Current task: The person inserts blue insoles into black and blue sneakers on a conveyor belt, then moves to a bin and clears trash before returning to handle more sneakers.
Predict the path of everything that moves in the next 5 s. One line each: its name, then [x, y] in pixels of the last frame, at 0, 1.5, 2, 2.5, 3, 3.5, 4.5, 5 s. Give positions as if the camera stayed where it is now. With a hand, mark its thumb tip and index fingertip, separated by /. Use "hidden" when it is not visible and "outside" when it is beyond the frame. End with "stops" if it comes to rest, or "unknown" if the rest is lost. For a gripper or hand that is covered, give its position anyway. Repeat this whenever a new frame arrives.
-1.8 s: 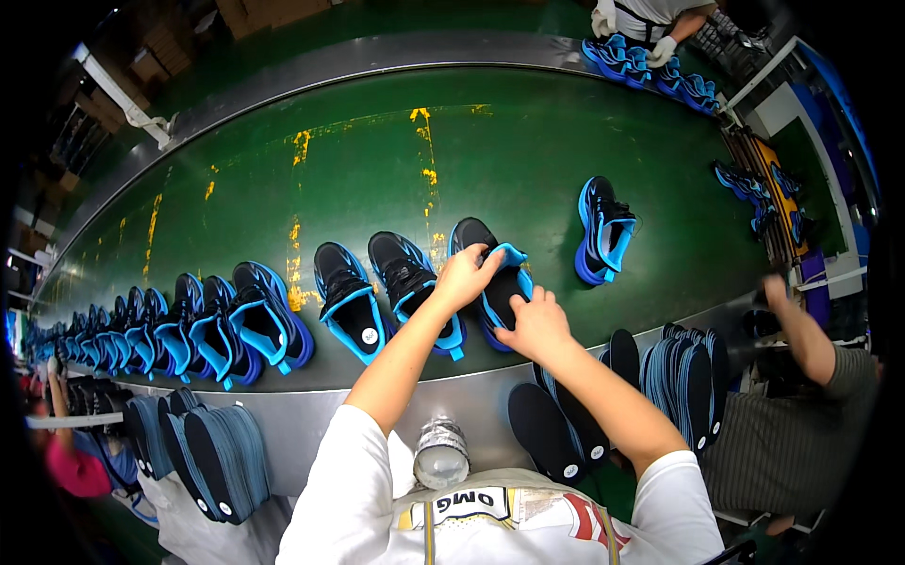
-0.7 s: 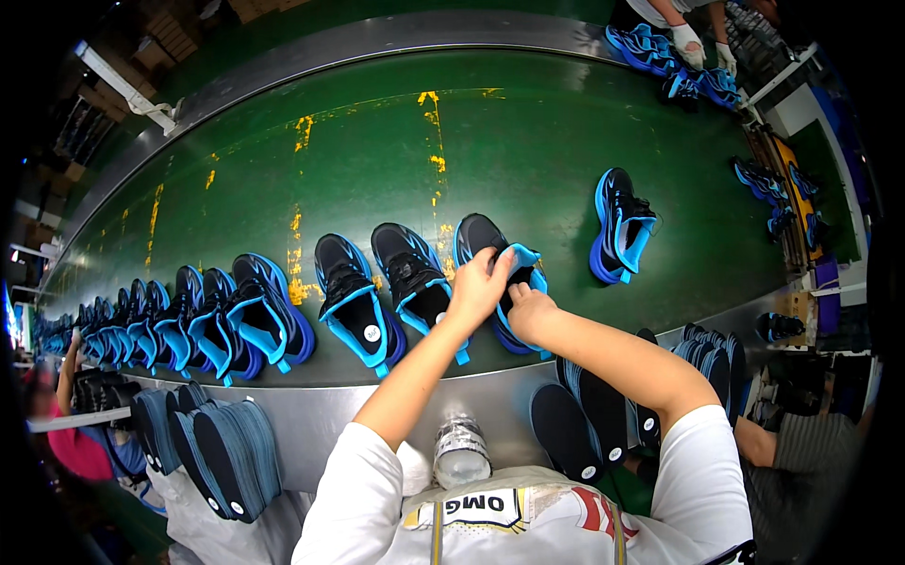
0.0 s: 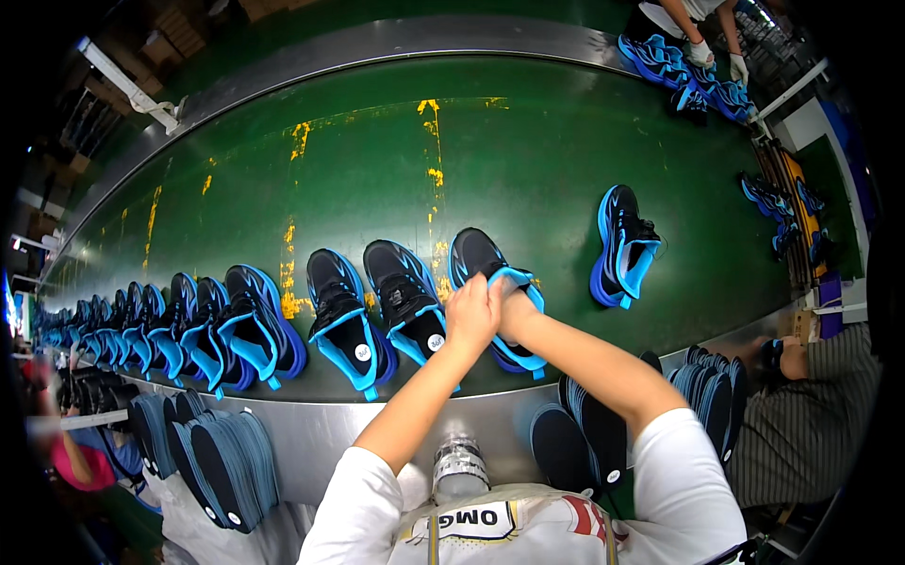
black and blue sneaker: [622, 247] [630, 258] [583, 297] [576, 284] [581, 288] [572, 284] stops
black and blue insole: hidden [609, 416] [615, 404] [704, 349] [607, 324] [585, 298] [568, 295] [586, 303]
left hand: [501, 284]/[488, 284] [451, 274]/[441, 264] [579, 268]/[553, 279] [568, 303]/[577, 266] [587, 261]/[559, 267] [586, 258]/[557, 271] [573, 259]/[551, 260] [572, 281]/[566, 271]
right hand: [494, 317]/[492, 308] [597, 297]/[604, 286] [608, 446]/[628, 416] [696, 387]/[701, 369] [612, 328]/[612, 330] [592, 331]/[597, 321] [578, 323]/[576, 318] [584, 343]/[591, 330]

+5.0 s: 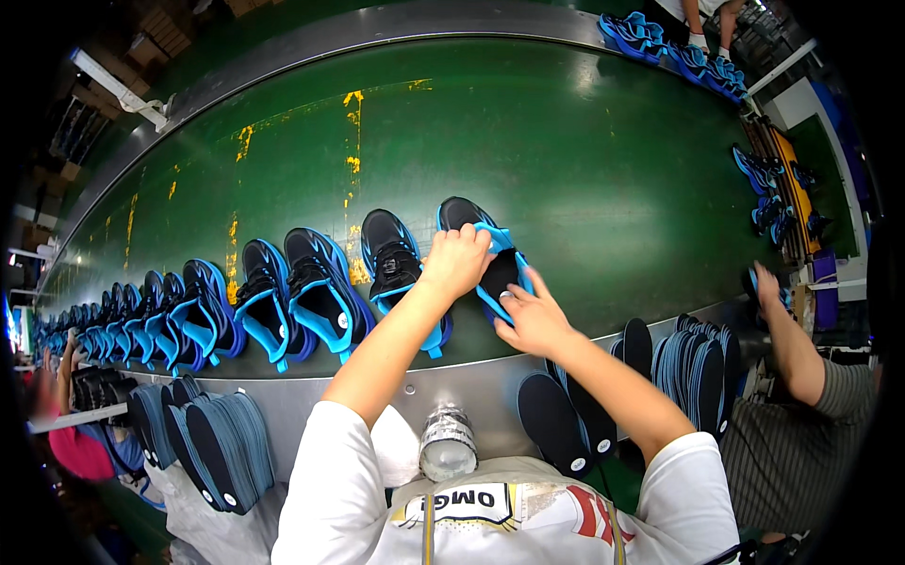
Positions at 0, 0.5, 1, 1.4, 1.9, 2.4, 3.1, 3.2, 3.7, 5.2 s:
printed plastic drink cup: [447, 442] [447, 442] [466, 424] [455, 460] [429, 520] outside [359, 561] [358, 553] [359, 499] [333, 369]
red trash bin: hidden hidden hidden hidden hidden [288, 399] [288, 399] [288, 399] [288, 399] [313, 383]
left hand: [486, 257]/[477, 247] [469, 358]/[453, 363] [474, 445]/[473, 433] [475, 471]/[463, 470] [428, 530]/[416, 524] outside [365, 560]/[337, 560] [364, 552]/[337, 551] [367, 492]/[344, 486] [333, 398]/[333, 392]
right hand: [502, 322]/[512, 308] [523, 361]/[528, 338] [476, 465]/[467, 412] [463, 488]/[446, 447] [449, 530]/[414, 503] outside/[350, 557] [386, 552]/[353, 543] [386, 540]/[351, 529] [361, 480]/[376, 494] [331, 347]/[340, 325]

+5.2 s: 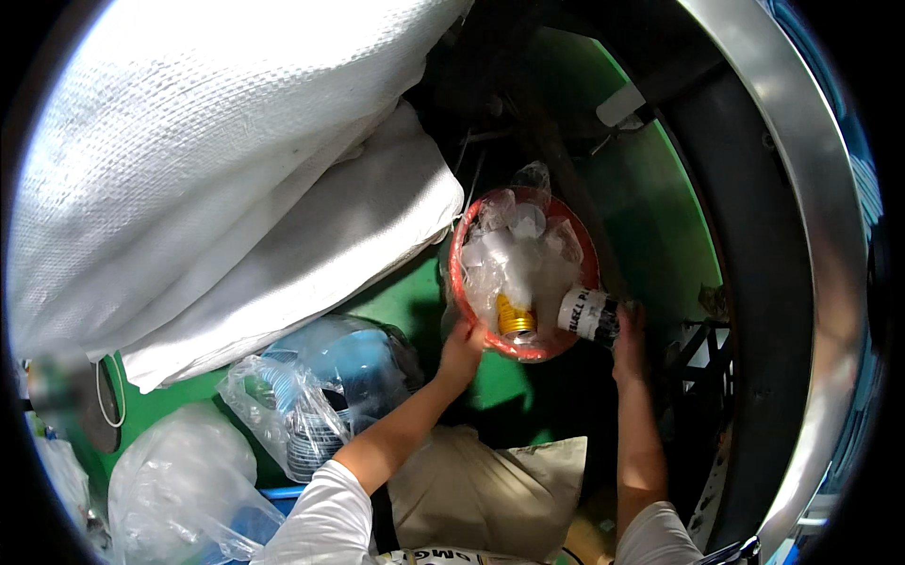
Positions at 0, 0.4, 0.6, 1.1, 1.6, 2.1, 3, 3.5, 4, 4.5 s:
printed plastic drink cup: [590, 316] [568, 317] [573, 316] [560, 325] [554, 320] [535, 326] [499, 337] stops
red trash bin: [523, 274] [522, 277] [522, 277] [522, 277] [522, 277] [519, 274] [511, 299] [522, 306] [523, 317] [532, 319]
clear plastic trash bag: [520, 260] [517, 267] [516, 275] [516, 276] [517, 266] [514, 267] [485, 289] [513, 291] [518, 302] [541, 301]
left hand: [480, 317]/[472, 308] [448, 302]/[467, 323] [441, 314]/[451, 337] [507, 317]/[498, 296] [550, 354]/[561, 305] [547, 347]/[555, 302] [438, 285]/[426, 264] [482, 246]/[473, 254] [507, 247]/[503, 246] [498, 256]/[491, 259]
right hand: [627, 305]/[634, 303] [563, 316]/[601, 284] [564, 317]/[598, 279] [541, 335]/[570, 288] [546, 322]/[562, 290] [596, 257]/[581, 259] [588, 263]/[573, 263] [593, 271]/[581, 272] [589, 301]/[579, 299] [671, 271]/[665, 273]

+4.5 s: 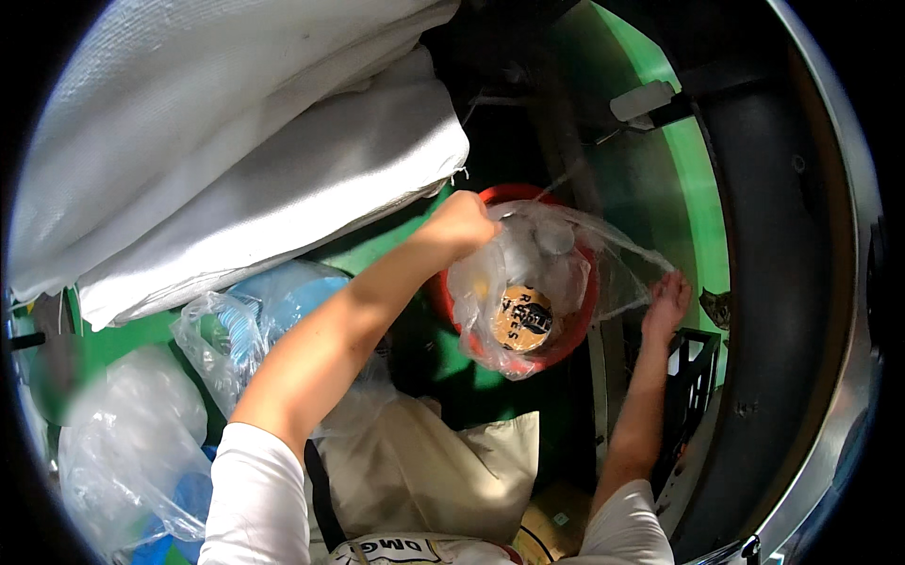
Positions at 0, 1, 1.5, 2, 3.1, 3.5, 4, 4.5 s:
black and blue sneaker: hidden hidden hidden hidden outside outside [722, 558] [768, 512]
black and blue sneaker: hidden hidden hidden hidden hidden hidden outside [762, 528]
printed plastic drink cup: [520, 318] [540, 332] [542, 331] [628, 283] hidden hidden hidden hidden
clear plastic trash bag: [530, 277] [585, 293] [587, 283] [560, 273] hidden hidden hidden hidden
left hand: [500, 220]/[490, 222] [528, 302]/[545, 302] [526, 339]/[531, 325] [532, 340]/[539, 330] unknown
right hand: [668, 274]/[661, 275] [517, 340]/[529, 285] [520, 361]/[535, 291] [606, 315]/[655, 256] unknown

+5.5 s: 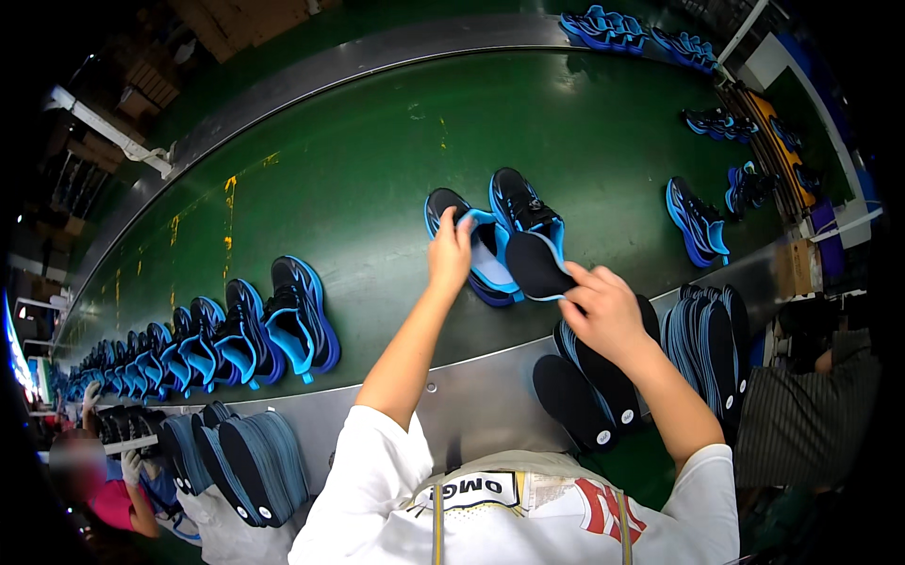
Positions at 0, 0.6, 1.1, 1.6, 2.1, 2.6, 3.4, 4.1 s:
black and blue sneaker: [525, 216] [525, 216] [525, 216] [525, 216] [525, 216] [525, 216] [543, 250] [542, 249]
black and blue insole: [542, 268] [479, 272] [482, 264] [489, 259] [487, 279] [498, 284] stops
black and blue insole: hidden hidden hidden hidden [616, 342] [626, 339] [620, 288] [555, 257]
left hand: [467, 221]/[452, 212] [474, 236]/[466, 243] [483, 246]/[465, 231] [477, 244]/[461, 220] [480, 259]/[474, 257] [415, 256]/[402, 259] [541, 210]/[524, 213] [541, 219]/[526, 221]
right hand: [568, 305]/[574, 302] [495, 298]/[510, 283] [491, 284]/[495, 284] [504, 294]/[506, 289] [514, 322]/[515, 309] [617, 366]/[617, 339] [614, 285]/[614, 289] [561, 284]/[563, 282]

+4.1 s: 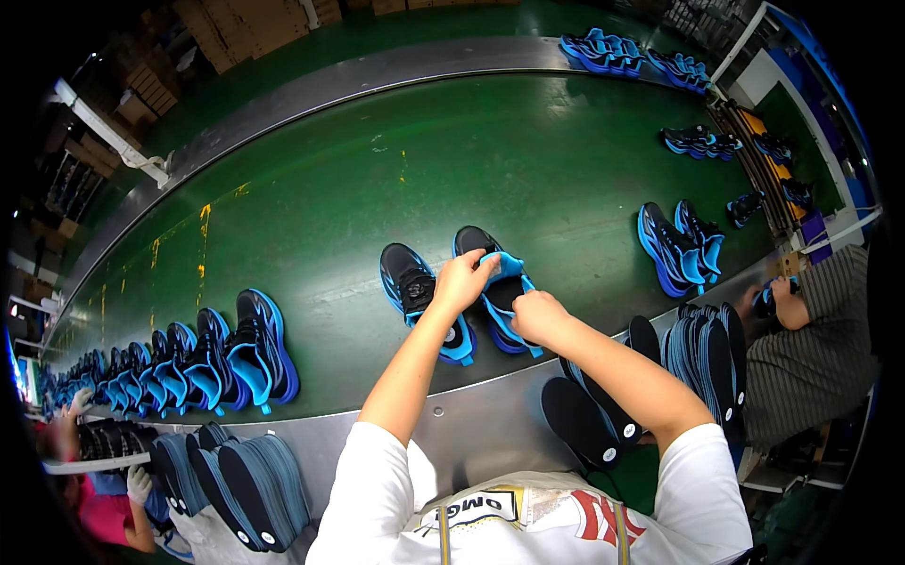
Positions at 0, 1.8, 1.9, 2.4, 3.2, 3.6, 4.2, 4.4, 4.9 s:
black and blue sneaker: [498, 287] [505, 288] [506, 286] [501, 284] [494, 281] [473, 278] stops
black and blue sneaker: [669, 250] [669, 250] [669, 250] [669, 250] [669, 250] [666, 238] [603, 258] [562, 272] [562, 272]
black and blue sneaker: [700, 240] [700, 240] [700, 240] [700, 240] [700, 240] [707, 241] [630, 231] [583, 235] [583, 235]
black and blue insole: [508, 297] hidden hidden [518, 302] [509, 296] [483, 289] stops
left hand: [495, 257]/[482, 258] [510, 267]/[494, 258] [517, 274]/[504, 261] [497, 262]/[484, 259] [474, 277]/[466, 266] [445, 265]/[437, 256] [439, 249]/[436, 259] [423, 269]/[419, 271] [581, 280]/[564, 249]
right hand: [517, 323]/[521, 320] [512, 317]/[505, 310] [489, 303]/[482, 297] [523, 333]/[541, 328] [523, 344]/[523, 329] [681, 236]/[688, 220] [638, 271]/[637, 261] [608, 292]/[611, 263] [630, 434]/[647, 422]

